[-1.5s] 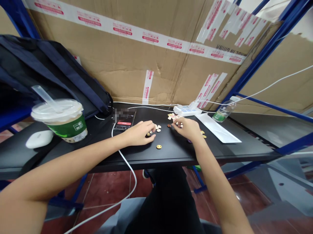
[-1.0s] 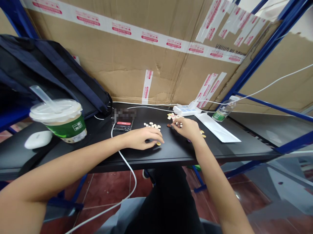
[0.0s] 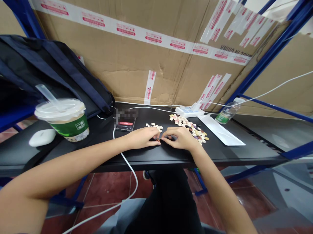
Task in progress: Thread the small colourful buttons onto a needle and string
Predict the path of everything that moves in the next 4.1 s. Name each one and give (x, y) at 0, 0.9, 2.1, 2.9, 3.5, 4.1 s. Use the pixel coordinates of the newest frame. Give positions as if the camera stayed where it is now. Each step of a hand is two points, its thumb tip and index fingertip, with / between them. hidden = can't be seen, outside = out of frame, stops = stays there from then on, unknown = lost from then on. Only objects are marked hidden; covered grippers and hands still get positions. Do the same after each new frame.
dark red button: (158, 139) (159, 139) (159, 138) (158, 139) (162, 135) (167, 130)
needle with string: hidden hidden (171, 127) (160, 136) (162, 134) hidden
left hand: (161, 144)/(158, 141) (160, 142)/(157, 140) (155, 140)/(155, 140) (156, 141)/(157, 140) (160, 136)/(161, 136) (154, 135)/(153, 133)
right hand: (164, 139)/(163, 140) (165, 138)/(162, 139) (176, 128)/(171, 126) (161, 141)/(159, 139) (163, 138)/(162, 134) (168, 130)/(168, 129)

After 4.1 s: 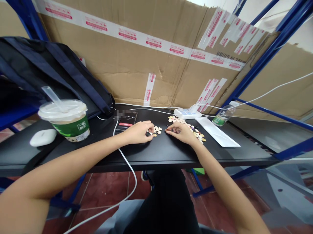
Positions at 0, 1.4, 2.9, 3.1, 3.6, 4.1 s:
yellow button: (155, 135) (159, 138) (160, 136) (159, 136) (159, 134) (165, 127)
left hand: (153, 136)/(153, 134) (155, 135)/(153, 133) (158, 137)/(158, 136) (159, 137)/(158, 136) (159, 136)/(159, 137) (153, 131)/(153, 132)
right hand: (167, 131)/(167, 131) (163, 139)/(158, 140) (162, 139)/(158, 136) (161, 139)/(158, 136) (162, 139)/(159, 134) (167, 129)/(166, 128)

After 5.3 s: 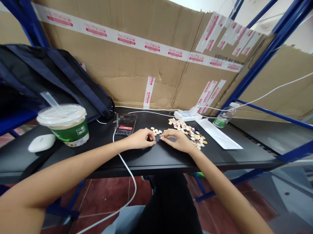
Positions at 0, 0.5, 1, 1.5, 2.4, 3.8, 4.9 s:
white patterned button: (161, 138) (158, 142) (160, 141) (160, 140) (169, 137) stops
pale pink button: hidden hidden hidden hidden (160, 131) (160, 137) (161, 138)
left hand: (155, 143)/(154, 142) (158, 141)/(158, 141) (160, 141)/(159, 140) (161, 141)/(160, 140) (151, 137)/(152, 139) (159, 140)/(158, 138) (159, 140)/(159, 138)

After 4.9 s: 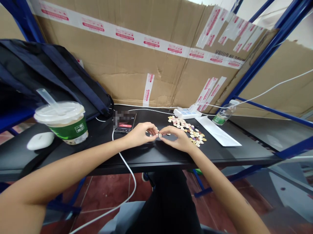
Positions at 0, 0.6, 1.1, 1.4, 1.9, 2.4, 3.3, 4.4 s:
left hand: (158, 137)/(158, 135) (160, 138)/(162, 138) (156, 134)/(158, 132) (152, 137)/(151, 137) (153, 140)/(151, 138) (156, 139)/(155, 136) (161, 138)/(159, 137) (152, 138)/(152, 139)
right hand: (163, 139)/(159, 134) (163, 140)/(160, 135) (164, 136)/(161, 134) (169, 135)/(167, 135) (163, 139)/(159, 138) (162, 140)/(157, 138) (161, 141)/(159, 139) (160, 139)/(156, 138)

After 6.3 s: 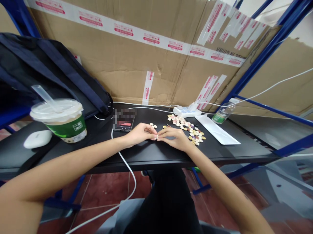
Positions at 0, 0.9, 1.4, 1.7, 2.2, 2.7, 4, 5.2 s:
white floral button: hidden hidden hidden (156, 135) (155, 137) (156, 136) (163, 133) hidden
left hand: (158, 138)/(158, 136) (149, 127)/(151, 126) (152, 134)/(152, 136) (153, 137)/(155, 135) (154, 137)/(156, 134) (156, 136)/(156, 133) (152, 134)/(154, 134) (156, 137)/(155, 134)
right hand: (160, 140)/(157, 140) (161, 137)/(160, 138) (159, 134)/(154, 127) (160, 137)/(157, 138) (160, 138)/(155, 138) (159, 138)/(154, 137) (158, 136)/(155, 133) (159, 139)/(156, 139)

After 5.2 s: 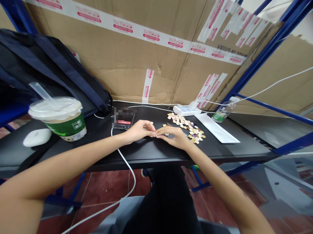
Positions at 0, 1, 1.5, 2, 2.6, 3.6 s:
needle with string: (155, 133) hidden hidden hidden (156, 133) (153, 126)
pale patterned button: (155, 135) (160, 129) hidden hidden hidden hidden
small whitish button: hidden hidden (155, 134) (158, 133) (158, 132) (154, 125)
left hand: (156, 136)/(155, 133) (154, 133)/(154, 123) (151, 129)/(154, 128) (152, 135)/(155, 133) (156, 135)/(156, 137) (156, 127)/(154, 127)
right hand: (159, 137)/(156, 138) (160, 132)/(158, 129) (160, 135)/(155, 131) (160, 135)/(156, 133) (161, 136)/(155, 133) (155, 128)/(152, 125)

